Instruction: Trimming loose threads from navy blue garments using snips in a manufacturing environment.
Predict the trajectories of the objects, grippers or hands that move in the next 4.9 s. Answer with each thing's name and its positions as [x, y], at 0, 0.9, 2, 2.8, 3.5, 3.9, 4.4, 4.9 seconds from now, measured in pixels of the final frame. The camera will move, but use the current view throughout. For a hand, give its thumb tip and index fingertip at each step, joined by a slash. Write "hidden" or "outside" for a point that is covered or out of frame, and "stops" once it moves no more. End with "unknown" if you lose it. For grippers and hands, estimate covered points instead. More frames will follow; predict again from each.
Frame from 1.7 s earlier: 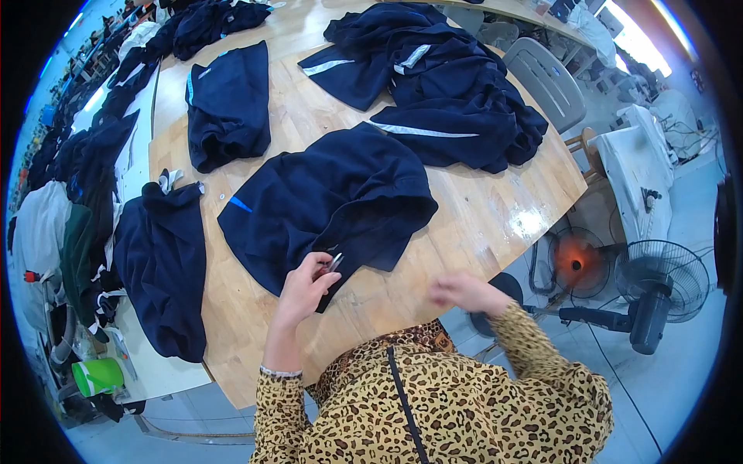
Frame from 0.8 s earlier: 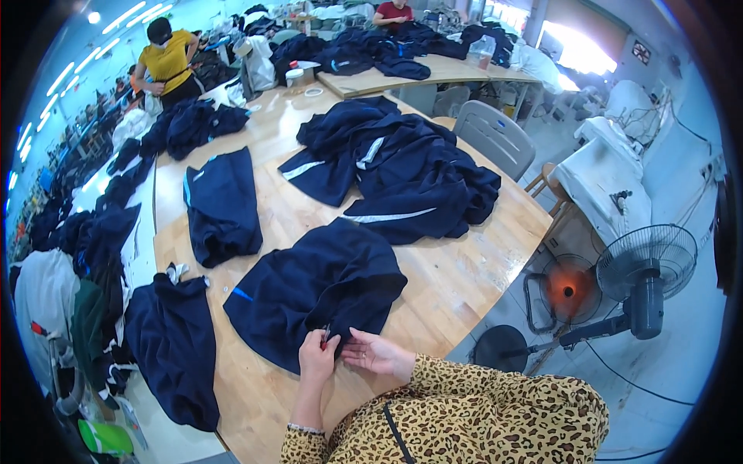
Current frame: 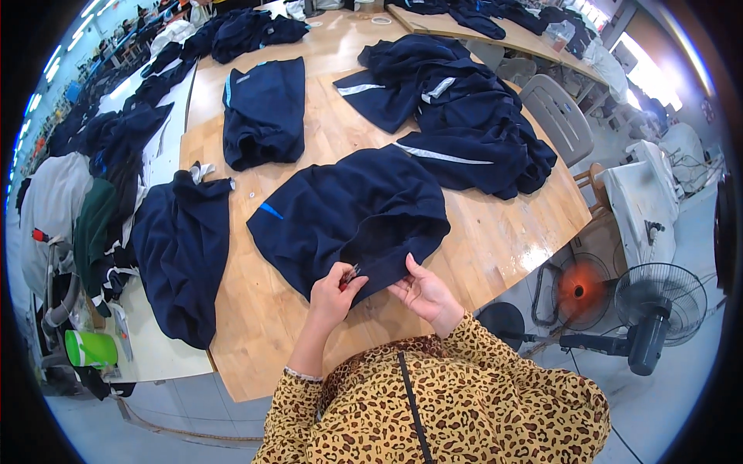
red-handled thread snips: [349, 275] hidden hidden [350, 272] [376, 278] [371, 280] [361, 278] [351, 276]
left hand: [365, 277]/[350, 274] [376, 278]/[374, 276] [375, 276]/[374, 272] [367, 265]/[367, 259] [382, 288]/[370, 267] [378, 292]/[370, 268] [408, 310]/[405, 306] [377, 280]/[377, 281]
right hand: [410, 253]/[395, 256] [398, 263]/[390, 266] [402, 262]/[389, 266] [405, 260]/[390, 263] [407, 260]/[392, 264] [407, 259]/[391, 263] [416, 252]/[402, 257] [415, 253]/[401, 257]

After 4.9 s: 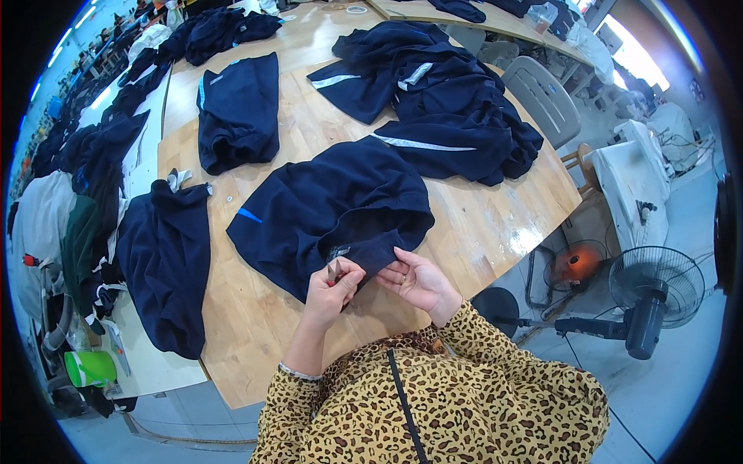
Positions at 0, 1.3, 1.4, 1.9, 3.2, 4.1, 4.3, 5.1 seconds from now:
navy shorts with blue stripe: [332, 213] [331, 225] [336, 232] [335, 234] [350, 229] [349, 230] [347, 234] [340, 234]
red-handled thread snips: [333, 274] [338, 278] [338, 275] [337, 272] [357, 269] [342, 260] [319, 264] [348, 306]
left hand: [360, 277]/[361, 278] [355, 282]/[357, 278] [357, 277]/[361, 278] [354, 275]/[360, 277] [361, 276]/[350, 261] [355, 269]/[347, 254] [338, 269]/[335, 262] [366, 300]/[365, 286]
right hand: [399, 246]/[384, 251] [380, 280]/[375, 274] [382, 276]/[374, 279] [370, 276]/[366, 267] [371, 260]/[371, 261] [377, 256]/[376, 259] [421, 290]/[415, 294] [383, 299]/[378, 282]

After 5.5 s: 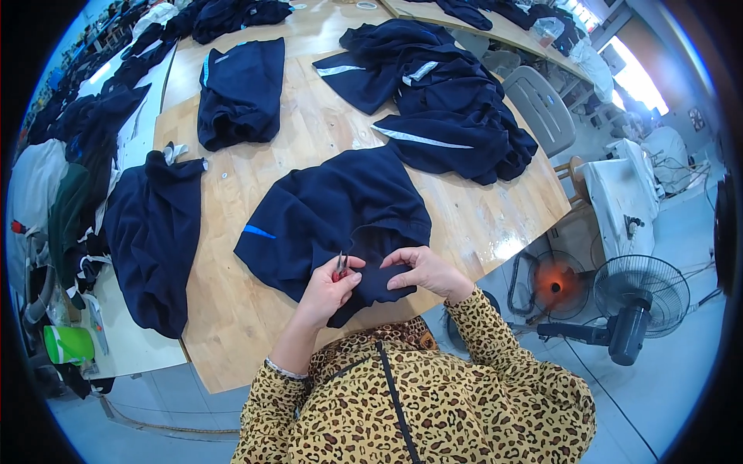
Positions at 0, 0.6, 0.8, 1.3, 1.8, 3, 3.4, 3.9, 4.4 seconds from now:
red-handled thread snips: [340, 267] [353, 270] [340, 266] [337, 269] [335, 272] [335, 266] [345, 278] [349, 264] [361, 271]
left hand: [360, 275]/[363, 266] [372, 275]/[371, 274] [366, 269]/[364, 268] [361, 265]/[363, 261] [365, 286]/[358, 264] [357, 264]/[356, 269] [364, 266]/[359, 270] [363, 267]/[356, 253] [361, 280]/[355, 264]
right hand: [388, 286]/[382, 269] [382, 281]/[377, 273] [377, 282]/[371, 273] [374, 283]/[368, 269] [382, 286]/[377, 269] [371, 279]/[364, 269] [369, 280]/[368, 259] [379, 261]/[377, 261] [378, 258]/[376, 260]

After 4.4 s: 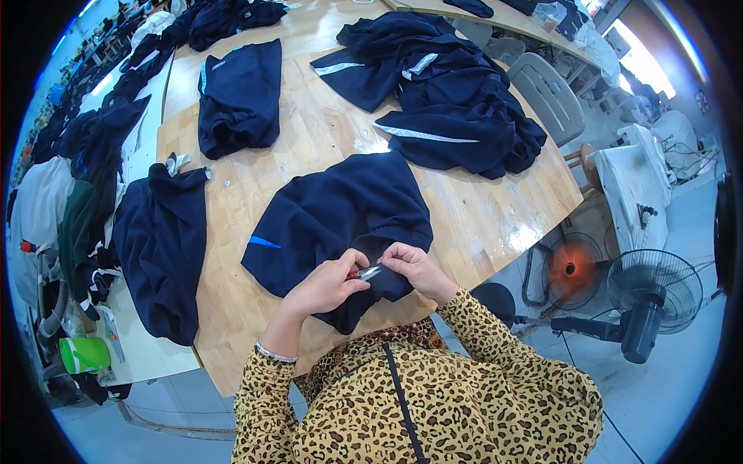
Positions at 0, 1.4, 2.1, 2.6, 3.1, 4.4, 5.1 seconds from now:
red-handled thread snips: [367, 274] [370, 278] [328, 273] [312, 284] [331, 279] [351, 273] [354, 274]
left hand: [367, 283]/[361, 267] [369, 284]/[364, 271] [355, 277]/[346, 252] [334, 281]/[327, 273] [350, 272]/[346, 269] [367, 280]/[365, 279] [369, 280]/[367, 276]
right hand: [385, 260]/[383, 262] [381, 267]/[379, 269] [390, 266]/[388, 265] [408, 249]/[405, 247] [376, 299]/[374, 291] [386, 294]/[378, 293] [388, 295]/[376, 294]

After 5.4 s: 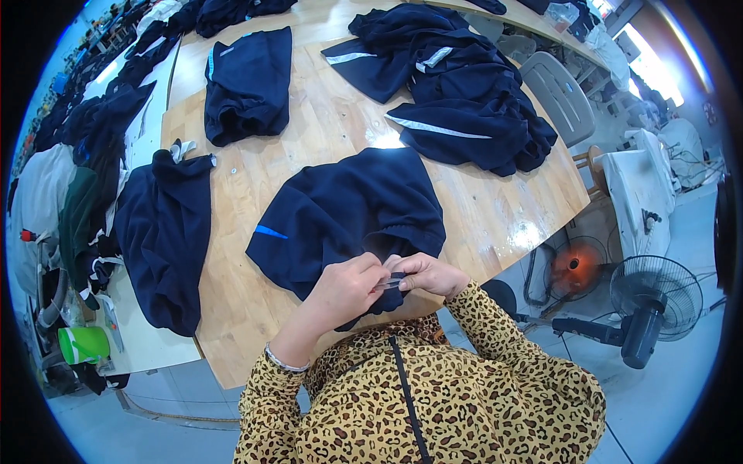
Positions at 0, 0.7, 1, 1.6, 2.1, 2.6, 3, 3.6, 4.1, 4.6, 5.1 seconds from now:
red-handled thread snips: [389, 282] [349, 276] [365, 258] [384, 264] [379, 261] [383, 258] [383, 259] [371, 266] [360, 274] stops
left hand: [384, 284]/[383, 276] [369, 263]/[364, 260] [377, 257]/[372, 259] [388, 261]/[383, 259] [375, 272]/[377, 257] [377, 268]/[381, 256] [376, 269]/[382, 258] [376, 282]/[374, 261] [387, 291]/[390, 262] [387, 292]/[388, 266] [383, 278]/[383, 267]
right hand: [399, 289]/[386, 287] [390, 272]/[385, 265] [392, 272]/[387, 261] [398, 260]/[396, 254] [402, 253]/[401, 253] [399, 252]/[397, 252] [398, 253]/[396, 254] [400, 268]/[394, 249] [405, 280]/[395, 263] [405, 284]/[396, 268] [391, 281]/[391, 268]

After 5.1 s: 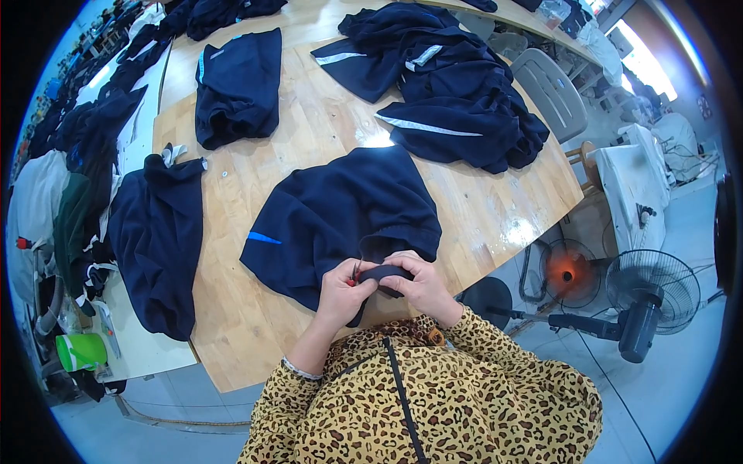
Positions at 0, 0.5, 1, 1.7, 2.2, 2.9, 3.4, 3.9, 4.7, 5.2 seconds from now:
navy shorts with blue stripe: [342, 223] [351, 220] [361, 219] [357, 222] [348, 219] [343, 223] [340, 222] [342, 222] stops
red-handled thread snips: [354, 276] hidden hidden hidden [362, 276] [356, 264] [371, 281] [363, 273] [335, 284] [347, 280]
left hand: [377, 278]/[376, 267] [374, 272]/[374, 269] [360, 262]/[357, 268] [365, 269]/[363, 274] [387, 277]/[376, 252] [375, 278]/[361, 248] [382, 293]/[366, 271] [380, 288]/[365, 260] [360, 296]/[358, 258] [364, 293]/[370, 272]
right hand: [384, 281]/[384, 268] [377, 282]/[384, 270] [370, 273]/[372, 258] [377, 271]/[380, 267] [396, 260]/[391, 255] [394, 268]/[395, 259] [391, 279]/[393, 266] [393, 282]/[395, 265] [418, 252]/[415, 261] [399, 283]/[395, 286]

